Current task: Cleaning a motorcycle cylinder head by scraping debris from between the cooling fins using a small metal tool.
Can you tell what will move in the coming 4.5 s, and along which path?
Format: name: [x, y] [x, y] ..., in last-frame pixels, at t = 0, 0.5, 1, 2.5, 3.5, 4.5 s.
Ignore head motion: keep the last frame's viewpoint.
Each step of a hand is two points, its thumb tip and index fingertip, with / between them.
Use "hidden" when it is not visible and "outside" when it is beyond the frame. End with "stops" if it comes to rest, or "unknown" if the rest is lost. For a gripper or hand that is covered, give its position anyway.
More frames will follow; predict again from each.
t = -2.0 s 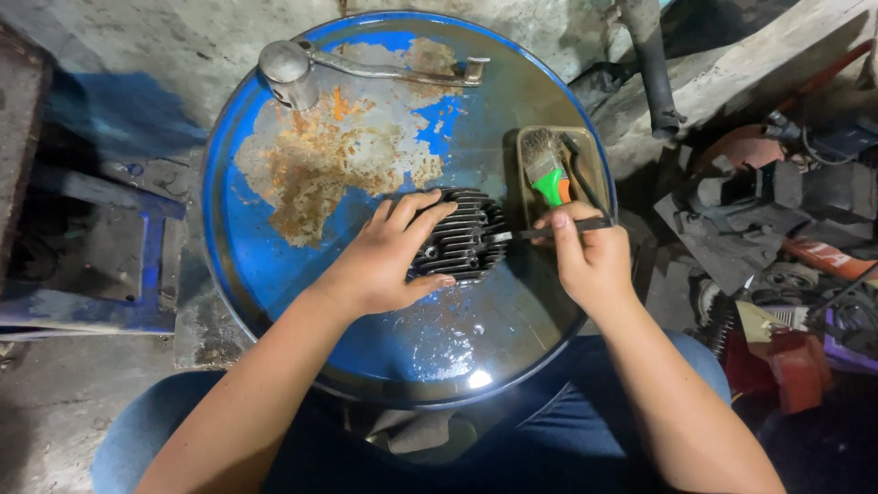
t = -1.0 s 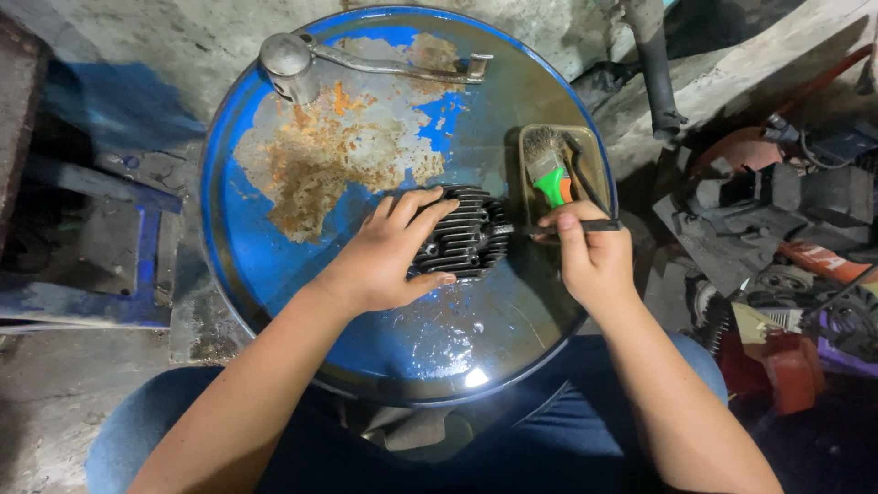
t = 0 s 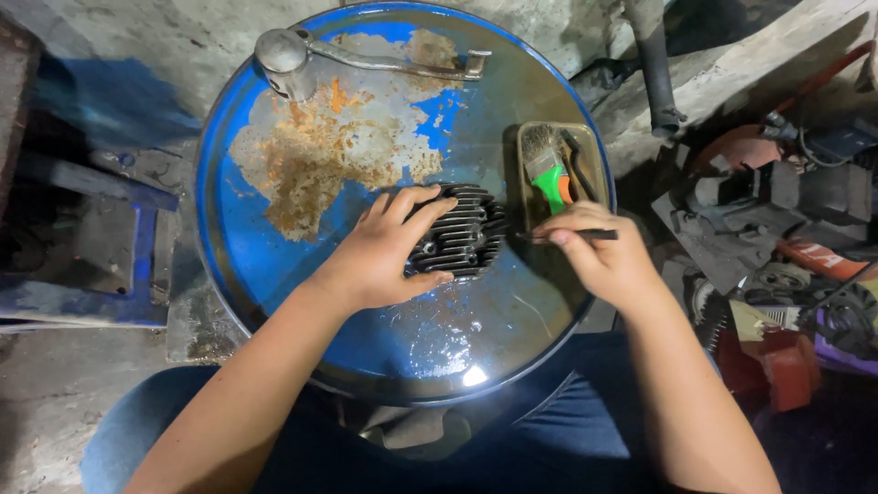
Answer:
thin dark metal scraping tool: [553, 235] [565, 223] [567, 220] [548, 230] stops
right hand: [552, 228]/[539, 235] [570, 213]/[555, 221] [579, 208]/[558, 218] [548, 223]/[535, 229] [560, 209]/[547, 223] [551, 215]/[538, 228]

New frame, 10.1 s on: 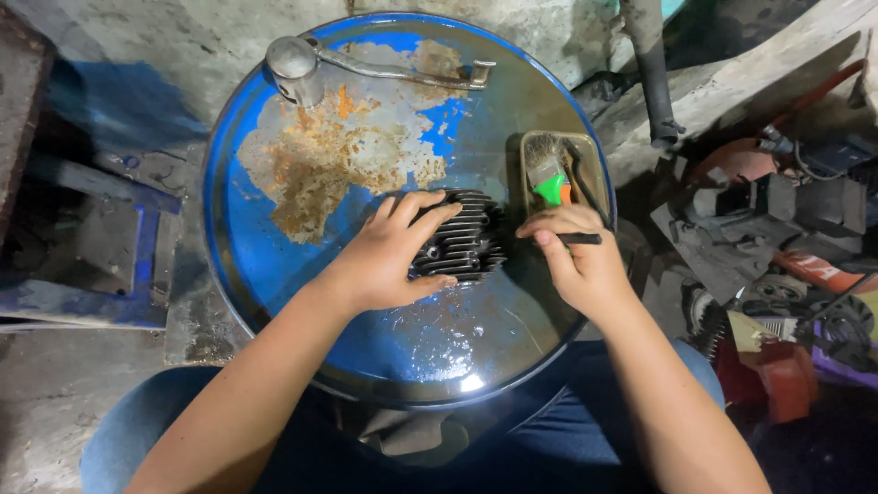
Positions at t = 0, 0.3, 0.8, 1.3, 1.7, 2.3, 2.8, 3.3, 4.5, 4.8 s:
thin dark metal scraping tool: [540, 237] [539, 239] [548, 229] [550, 234] [543, 233] [547, 232] [544, 231] [542, 231] [552, 231] [562, 228]
right hand: [538, 228]/[519, 233] [538, 229]/[521, 237] [562, 215]/[536, 229] [558, 221]/[535, 230] [542, 223]/[522, 232] [546, 220]/[529, 230] [544, 218]/[526, 232] [545, 216]/[522, 229] [558, 216]/[535, 231] [569, 215]/[539, 229]

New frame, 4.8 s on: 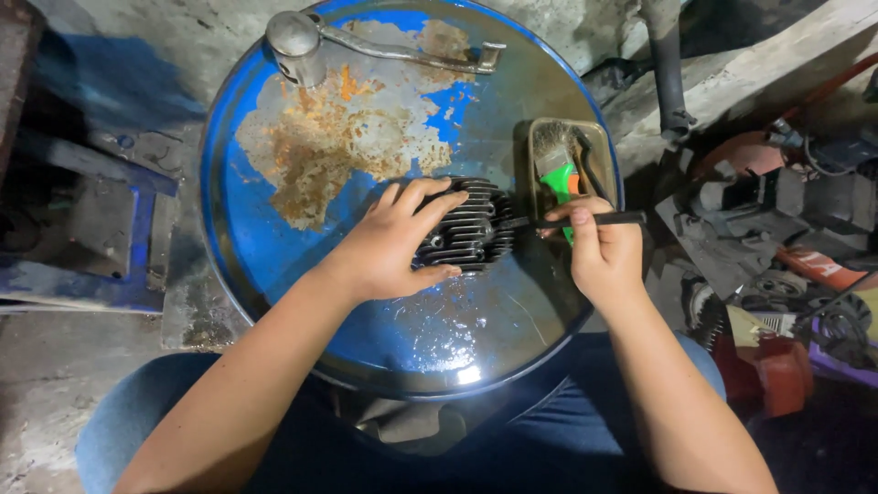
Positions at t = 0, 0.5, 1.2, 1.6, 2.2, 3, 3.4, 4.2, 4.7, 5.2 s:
thin dark metal scraping tool: [571, 221] [557, 221] [575, 206] [567, 206] [568, 205] [562, 207] [574, 205] [584, 204] [615, 195] [573, 210]
right hand: [578, 208]/[547, 221] [559, 206]/[537, 221] [587, 191]/[556, 204] [581, 190]/[558, 205] [578, 186]/[560, 203] [568, 189]/[546, 205] [585, 184]/[566, 203] [592, 185]/[560, 200] [634, 175]/[630, 173] [597, 194]/[570, 191]

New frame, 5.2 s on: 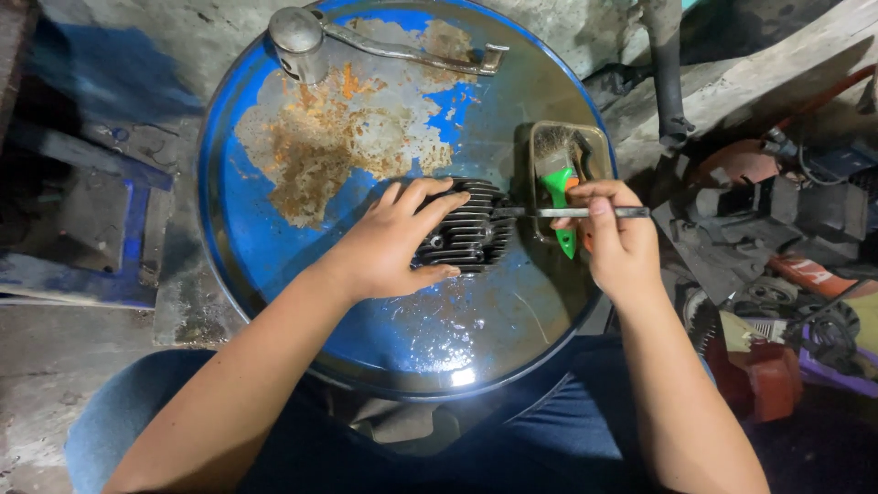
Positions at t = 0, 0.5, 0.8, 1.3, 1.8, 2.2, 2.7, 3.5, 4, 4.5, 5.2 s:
thin dark metal scraping tool: [572, 213] [567, 213] [563, 219] [572, 216] [556, 226] [568, 217] [556, 222] [557, 219] stops
right hand: [597, 197]/[570, 194] [588, 197]/[574, 212] [579, 210]/[575, 217] [589, 209]/[584, 215] [565, 220]/[559, 221] [583, 205]/[576, 214] [569, 209]/[556, 220] [573, 203]/[555, 219] stops

